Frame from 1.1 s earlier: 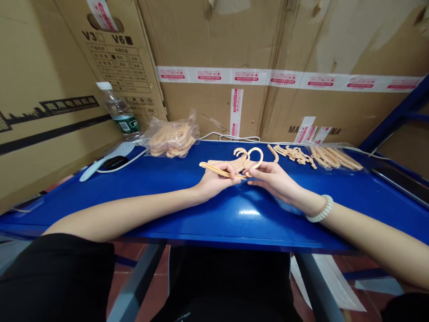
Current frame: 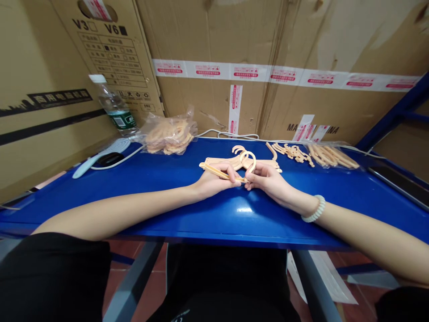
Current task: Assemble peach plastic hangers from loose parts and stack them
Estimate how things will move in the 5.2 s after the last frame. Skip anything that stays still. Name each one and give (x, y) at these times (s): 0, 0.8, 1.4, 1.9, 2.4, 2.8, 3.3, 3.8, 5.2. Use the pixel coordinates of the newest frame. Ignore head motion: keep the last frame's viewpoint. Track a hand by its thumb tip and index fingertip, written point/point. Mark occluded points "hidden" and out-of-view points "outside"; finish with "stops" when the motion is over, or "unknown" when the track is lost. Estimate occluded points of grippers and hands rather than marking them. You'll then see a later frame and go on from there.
peach plastic hanger arm: (219, 173) (220, 172) (220, 172) (222, 167) (228, 162) (226, 160) stops
peach plastic hanger hook: (251, 158) (251, 158) (253, 160) (254, 161) (248, 162) (241, 159) (240, 159) (240, 156) (237, 163)
peach plastic hanger arm: (273, 151) (273, 151) (273, 151) (273, 151) (273, 151) (273, 151) (270, 147) (248, 133) (262, 157)
left hand: (243, 183)/(232, 183) (244, 184)/(231, 183) (246, 185)/(232, 183) (245, 182)/(233, 178) (247, 186)/(238, 172) (247, 183)/(237, 172) (247, 181)/(237, 171) (246, 177)/(235, 170) (245, 183)/(236, 175)
right hand: (241, 177)/(247, 176) (243, 177)/(248, 176) (241, 179)/(250, 177) (241, 178)/(248, 176) (240, 174)/(242, 175) (275, 148)/(273, 153) (274, 151)/(272, 152) (266, 142)/(262, 143) (245, 181)/(246, 173)

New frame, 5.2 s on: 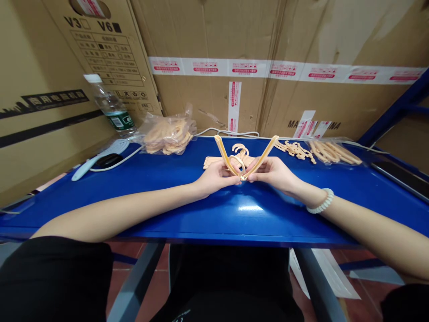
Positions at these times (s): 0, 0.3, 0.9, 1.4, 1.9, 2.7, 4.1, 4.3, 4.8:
peach plastic hanger arm: (225, 158) (225, 159) (225, 157) (214, 146) (221, 150) (216, 173) (223, 153) stops
peach plastic hanger hook: (238, 162) (238, 163) (241, 154) (248, 138) (248, 136) (242, 152) (240, 139) stops
peach plastic hanger arm: (264, 156) (265, 156) (265, 156) (272, 152) (267, 160) (263, 175) (255, 155) stops
peach plastic hanger: (244, 166) (244, 166) (244, 166) (244, 166) (244, 166) (244, 166) (241, 149) stops
peach plastic hanger: hidden hidden hidden hidden (243, 160) (243, 160) (240, 146) stops
peach plastic hanger: hidden hidden hidden hidden (242, 156) (242, 156) (240, 142) stops
left hand: (246, 182)/(237, 174) (247, 181)/(237, 172) (247, 177)/(235, 173) (234, 157)/(224, 154) (219, 146)/(214, 144) (247, 204)/(245, 179) (236, 168)/(234, 153) (236, 170)/(234, 152) (233, 167)/(234, 157)
right hand: (246, 180)/(247, 171) (246, 181)/(247, 172) (241, 180)/(246, 173) (253, 160)/(256, 157) (273, 160)/(275, 161) (275, 174)/(276, 174) (248, 168)/(252, 151) (249, 168)/(252, 150) (252, 168)/(247, 163)

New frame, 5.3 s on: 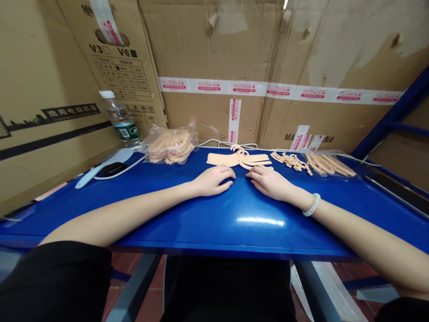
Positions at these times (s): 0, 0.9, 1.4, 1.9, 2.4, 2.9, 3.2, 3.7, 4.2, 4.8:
peach plastic hanger hook: (239, 150) (239, 150) (239, 150) (239, 152) (239, 152) (234, 137) (232, 136) (232, 139) (233, 144) (232, 140)
small notched peach hanger end piece: hidden hidden hidden (291, 158) (294, 142) (272, 142) (276, 145) (279, 153) (278, 155) (281, 150)
right hand: (251, 180)/(245, 177) (251, 181)/(245, 178) (289, 157)/(289, 154) (287, 158)/(288, 159) (292, 138)/(290, 142) (269, 158)/(274, 154) (265, 161)/(271, 161) (266, 161)/(272, 162) (267, 164)/(270, 162) (266, 161)/(272, 159)

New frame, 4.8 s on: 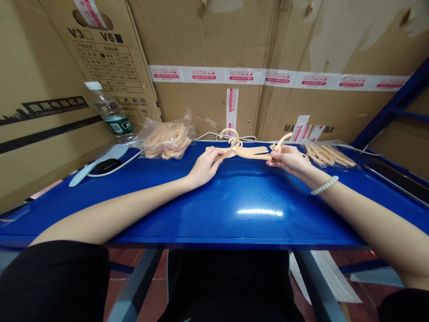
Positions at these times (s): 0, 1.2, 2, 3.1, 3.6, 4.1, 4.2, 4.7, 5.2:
peach plastic hanger arm: (221, 156) (222, 158) (220, 157) (223, 176) (224, 174) (220, 167) stops
peach plastic hanger hook: (230, 132) (234, 140) (228, 129) (238, 158) (238, 161) (236, 155) stops
peach plastic hanger arm: (252, 157) (252, 158) (253, 148) (261, 177) (261, 177) (255, 168) stops
small notched peach hanger end piece: (281, 141) (277, 142) (292, 136) (295, 179) (296, 180) (286, 170) stops
left hand: (222, 158)/(227, 157) (222, 160)/(227, 159) (221, 160)/(224, 154) (213, 180)/(213, 178) (210, 174)/(211, 175) (208, 168)/(209, 169) (210, 167)/(210, 168) (205, 154)/(209, 153) (207, 156)/(211, 152)
right hand: (265, 154)/(272, 151) (264, 154)/(271, 153) (276, 136)/(279, 137) (291, 183)/(289, 179) (294, 182)/(292, 178) (284, 171)/(284, 170) (284, 169)/(284, 169) (293, 149)/(290, 152) (293, 149)/(291, 150)

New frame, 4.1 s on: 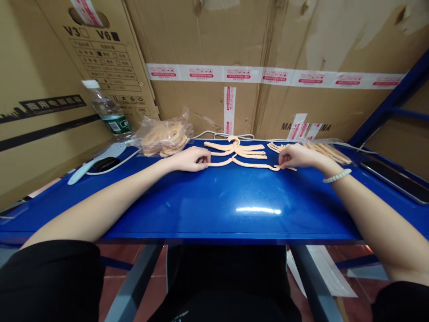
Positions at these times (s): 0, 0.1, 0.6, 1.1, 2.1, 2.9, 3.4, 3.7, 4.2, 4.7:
peach plastic hanger: (235, 150) (235, 150) (235, 150) (235, 150) (235, 150) (236, 136) (236, 138) (236, 139) stops
small notched peach hanger end piece: hidden hidden hidden hidden (284, 149) (287, 150) (289, 149) (289, 124) (285, 135) (283, 138)
left hand: (206, 165)/(207, 166) (208, 165)/(207, 166) (202, 152)/(207, 151) (205, 154)/(209, 150) (210, 155)/(213, 154) (214, 153)/(211, 151) (217, 152)/(218, 151) (216, 152)/(217, 151) stops
right hand: (281, 168)/(282, 167) (282, 167)/(281, 166) (290, 147)/(287, 149) (290, 147)/(288, 148) (281, 148)/(282, 149) (286, 153)/(287, 156) (289, 152)/(290, 152) (284, 140)/(290, 141) (273, 145)/(281, 143) (273, 150)/(279, 144)

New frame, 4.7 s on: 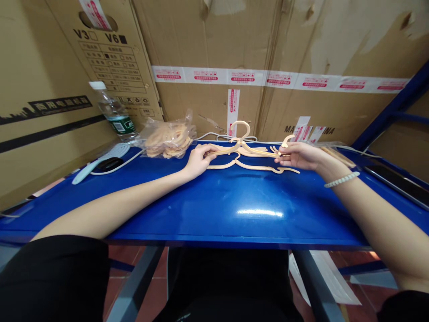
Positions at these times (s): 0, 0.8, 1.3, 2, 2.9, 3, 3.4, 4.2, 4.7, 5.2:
peach plastic hanger: (240, 144) (241, 141) (240, 141) (237, 161) stops
small notched peach hanger end piece: (286, 169) (286, 169) (286, 169) (286, 169) (286, 169) (286, 169) (284, 179) (286, 174) stops
small notched peach hanger end piece: (286, 141) (291, 136) (300, 128) (289, 164) (283, 169) (283, 169) (285, 169) stops
left hand: (216, 154)/(220, 153) (216, 154)/(220, 153) (218, 158)/(220, 155) (209, 168)/(208, 168) (214, 173)/(213, 165) (215, 174)/(216, 165) (219, 172)/(218, 171) (216, 162)/(215, 164) (216, 171)/(215, 168) (215, 170)/(214, 168)
right hand: (277, 153)/(282, 147) (274, 150)/(282, 147) (280, 139)/(286, 137) (291, 167)/(289, 163) (273, 166)/(271, 163) (268, 167)/(266, 163) (263, 172)/(264, 171) (288, 170)/(283, 162) (287, 173)/(283, 169) (289, 173)/(284, 169)

